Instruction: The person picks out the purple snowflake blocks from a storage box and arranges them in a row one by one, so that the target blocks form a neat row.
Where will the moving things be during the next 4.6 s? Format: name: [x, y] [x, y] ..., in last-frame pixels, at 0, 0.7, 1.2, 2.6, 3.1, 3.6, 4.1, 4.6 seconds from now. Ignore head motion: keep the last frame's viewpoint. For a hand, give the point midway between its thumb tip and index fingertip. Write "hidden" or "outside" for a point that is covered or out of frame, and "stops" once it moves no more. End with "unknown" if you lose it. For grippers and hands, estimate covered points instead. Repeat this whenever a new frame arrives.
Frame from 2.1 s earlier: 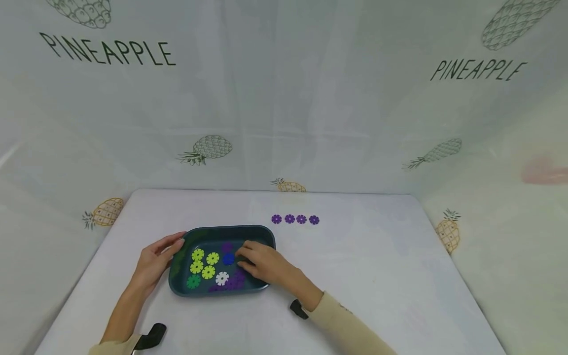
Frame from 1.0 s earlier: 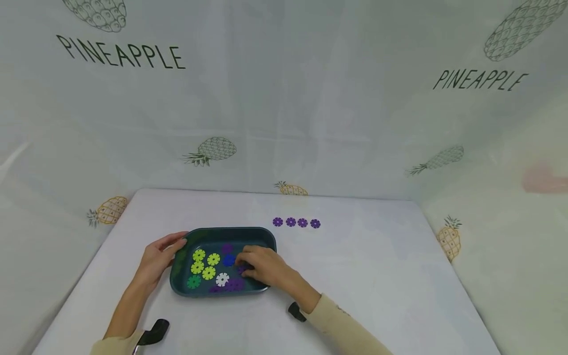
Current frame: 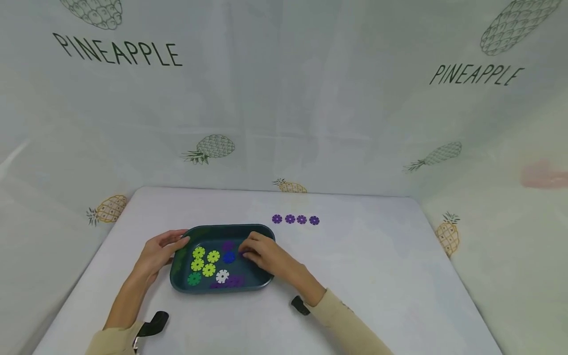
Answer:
purple snowflake block: [242, 251] [264, 225] [283, 215] [324, 217] [326, 220] stops
right hand: [241, 257] [263, 228] [285, 217] [329, 219] [331, 220] [321, 219] [302, 220] [277, 226]

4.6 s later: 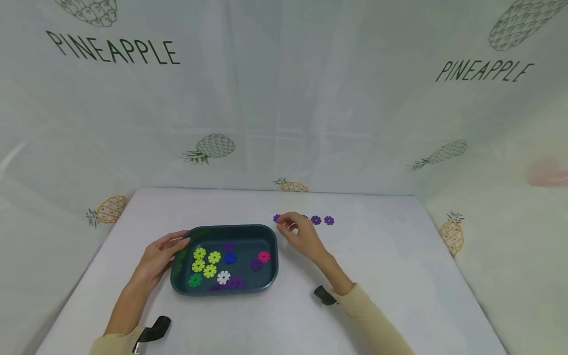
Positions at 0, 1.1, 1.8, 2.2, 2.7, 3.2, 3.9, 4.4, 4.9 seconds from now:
purple snowflake block: [256, 264] hidden [254, 261] [260, 241] [278, 230] [305, 219] [329, 215] [340, 218] [341, 220]
right hand: [279, 227] [246, 264] [249, 266] [257, 247] [280, 231] [306, 222] [333, 217] [345, 221] [347, 221]

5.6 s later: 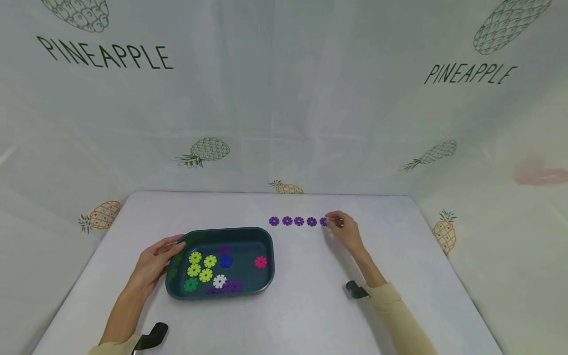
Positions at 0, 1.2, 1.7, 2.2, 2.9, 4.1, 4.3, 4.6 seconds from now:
purple snowflake block: [228, 286] [228, 286] [228, 286] [228, 286] [228, 285] [254, 240] [263, 232] [279, 223]
right hand: [330, 221] [270, 233] [243, 252] [227, 274] [224, 292] [252, 244] [263, 234] [280, 225]

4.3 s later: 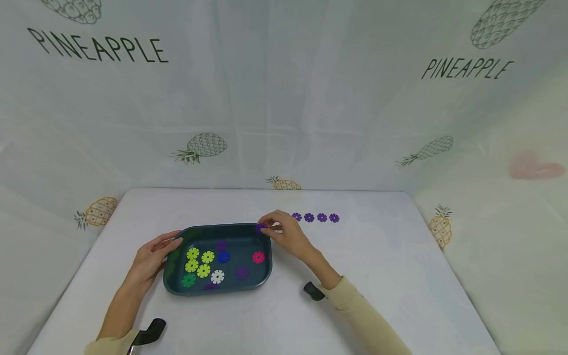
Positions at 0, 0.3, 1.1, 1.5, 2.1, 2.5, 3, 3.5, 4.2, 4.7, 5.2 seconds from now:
purple snowflake block: [260, 228] [276, 220] [315, 213] [328, 213] [346, 215] stops
right hand: [260, 230] [278, 221] [317, 215] [332, 215] [352, 217] [352, 217] [350, 217] [333, 215] [291, 222] [264, 239] [244, 254]

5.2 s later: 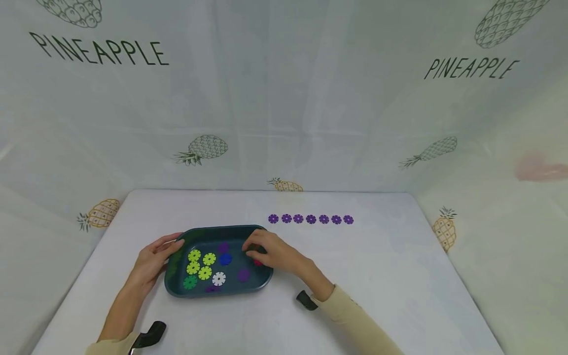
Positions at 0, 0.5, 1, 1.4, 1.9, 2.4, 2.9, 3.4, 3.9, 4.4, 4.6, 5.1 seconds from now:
purple snowflake block: [243, 275] [243, 275] [243, 274] [241, 270] [240, 259] [249, 244] [275, 227] [300, 217] [319, 213] [340, 211] [346, 212] [357, 216]
right hand: [246, 256] [238, 274] [238, 283] [236, 277] [235, 267] [249, 250] [276, 228] [301, 219] [323, 214] [345, 212] [352, 213] [363, 216]

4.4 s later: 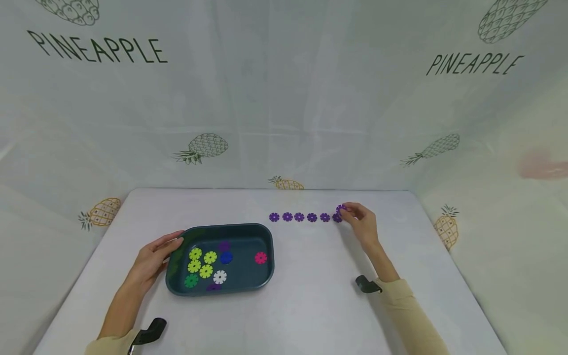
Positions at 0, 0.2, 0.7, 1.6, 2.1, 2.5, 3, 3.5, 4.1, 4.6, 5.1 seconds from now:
purple snowflake block: [341, 209] [348, 211] [358, 214] [361, 218] stops
right hand: [346, 210] [353, 212] [365, 215] [365, 217] [348, 216] [329, 217] [301, 222] [268, 233] [235, 250] [218, 267] [211, 288]

